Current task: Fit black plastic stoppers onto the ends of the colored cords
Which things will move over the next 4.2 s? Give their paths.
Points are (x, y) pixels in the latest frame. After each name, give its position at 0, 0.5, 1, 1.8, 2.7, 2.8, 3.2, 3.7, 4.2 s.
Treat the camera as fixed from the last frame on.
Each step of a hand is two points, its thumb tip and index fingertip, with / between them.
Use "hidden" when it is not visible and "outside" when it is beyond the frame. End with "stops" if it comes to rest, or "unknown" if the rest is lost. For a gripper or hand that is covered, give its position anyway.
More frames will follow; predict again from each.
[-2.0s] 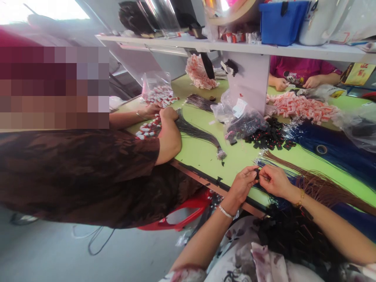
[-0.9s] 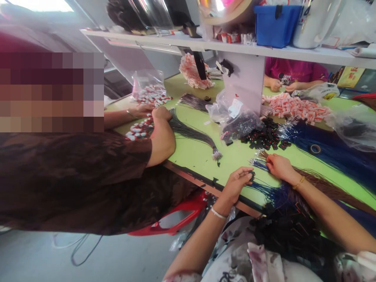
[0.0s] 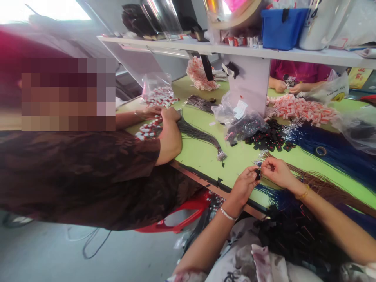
blue cord with metal tip: hidden hidden hidden hidden hidden hidden (281, 177) (275, 181) (275, 183)
left hand: (259, 174)/(258, 169) (259, 173)/(260, 168) (261, 173)/(260, 169) (263, 173)/(261, 170) (263, 174)/(262, 170) stops
right hand: (263, 169)/(263, 171) (266, 177)/(266, 178) (265, 176)/(265, 179) (274, 162)/(273, 164) (270, 163)/(271, 164) (271, 164)/(272, 165) (269, 167)/(272, 170) (270, 172)/(273, 175) (271, 173)/(273, 176)

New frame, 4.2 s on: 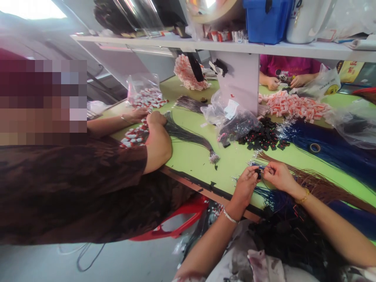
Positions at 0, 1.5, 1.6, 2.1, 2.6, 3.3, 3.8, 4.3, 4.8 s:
black plastic stopper: hidden hidden hidden hidden (250, 147) (255, 160) (259, 172) stops
left hand: (260, 174)/(259, 169) (268, 181)/(275, 175) (253, 158)/(258, 154) (250, 148)/(253, 147) (246, 151)/(252, 150) (276, 183)/(278, 176) (261, 171)/(262, 170) (257, 169)/(259, 167) (257, 167)/(258, 167)
right hand: (265, 173)/(268, 176) (249, 184)/(252, 186) (250, 184)/(252, 187) (254, 177)/(257, 179) (257, 170)/(257, 169) (258, 164)/(260, 164) (262, 159)/(264, 159) (261, 169)/(264, 168) (262, 168)/(265, 169)

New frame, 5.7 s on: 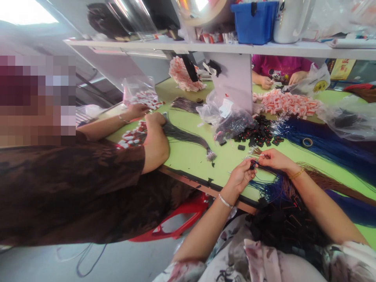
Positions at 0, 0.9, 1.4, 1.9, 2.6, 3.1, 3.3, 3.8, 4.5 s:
black plastic stopper: (253, 164) (253, 166) (254, 165) (257, 164) (261, 170) (261, 169) (260, 168) (273, 156) (285, 147)
left hand: (253, 162)/(255, 159) (253, 163)/(254, 161) (254, 163)/(254, 161) (261, 167)/(258, 161) (263, 175)/(265, 167) (266, 176)/(264, 166) (265, 175)/(262, 166) (263, 174)/(262, 165) (276, 185)/(277, 174)
right hand: (258, 163)/(262, 165) (264, 156)/(263, 157) (260, 163)/(260, 164) (264, 166)/(265, 168) (265, 168)/(264, 169) (266, 169)/(265, 169) (266, 169)/(266, 169) (278, 160)/(280, 160) (290, 152)/(291, 154)

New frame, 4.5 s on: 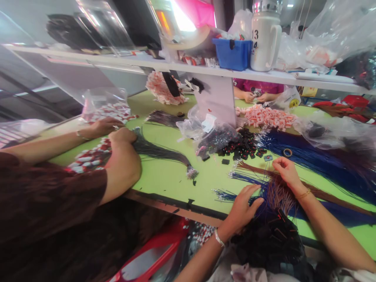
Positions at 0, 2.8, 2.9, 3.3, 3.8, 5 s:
black plastic stopper: (268, 158) (245, 168) (245, 168) (246, 169) (245, 167) (262, 154)
left hand: (261, 198)/(262, 186) (244, 169)/(245, 164) (244, 169)/(245, 163) (244, 169)/(246, 164) (244, 169)/(245, 162) (257, 183)/(256, 185)

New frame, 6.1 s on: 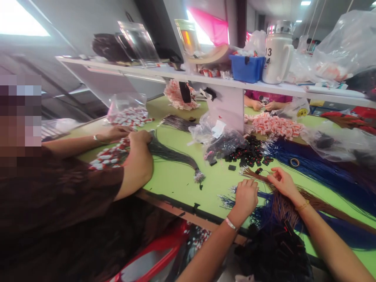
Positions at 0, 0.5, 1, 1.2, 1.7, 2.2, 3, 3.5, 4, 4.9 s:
thin brown cord with metal tip: hidden hidden hidden hidden hidden hidden hidden hidden (266, 197) (276, 178)
left hand: (257, 188)/(259, 187) (253, 188)/(258, 183) (256, 186)/(257, 174) (255, 187)/(256, 175) (253, 187)/(254, 176) (253, 193)/(255, 184) (242, 193)/(246, 188) (242, 223)/(251, 211) (243, 218)/(247, 206) (240, 216)/(244, 206)
right hand: (268, 176)/(270, 171) (261, 182)/(268, 174) (268, 176)/(271, 185) (280, 169)/(281, 178) (277, 175)/(281, 178) (275, 174)/(281, 173) (262, 186)/(261, 187) (256, 197)/(257, 200) (258, 189)/(260, 190) (278, 165)/(279, 166)

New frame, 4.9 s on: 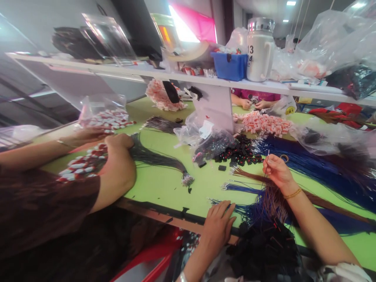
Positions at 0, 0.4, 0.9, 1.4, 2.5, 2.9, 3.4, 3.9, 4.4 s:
thin brown cord with metal tip: (265, 175) (269, 176) (269, 173) (262, 173) (246, 176) (246, 176) (246, 176) (243, 176) (251, 184)
left hand: (232, 216)/(236, 206) (236, 215)/(241, 204) (259, 223)/(263, 205) (254, 189)/(257, 183) (240, 172)/(238, 174) (241, 172)/(241, 173) (240, 171)/(241, 172) (238, 171)/(236, 176) (233, 177)/(228, 181)
right hand: (267, 162)/(268, 163) (274, 161)/(274, 164) (276, 156)/(276, 158) (268, 159)/(269, 160) (247, 181)/(249, 181) (248, 180)/(249, 183) (248, 179)/(250, 182) (249, 186)/(249, 186) (271, 194)/(268, 197)

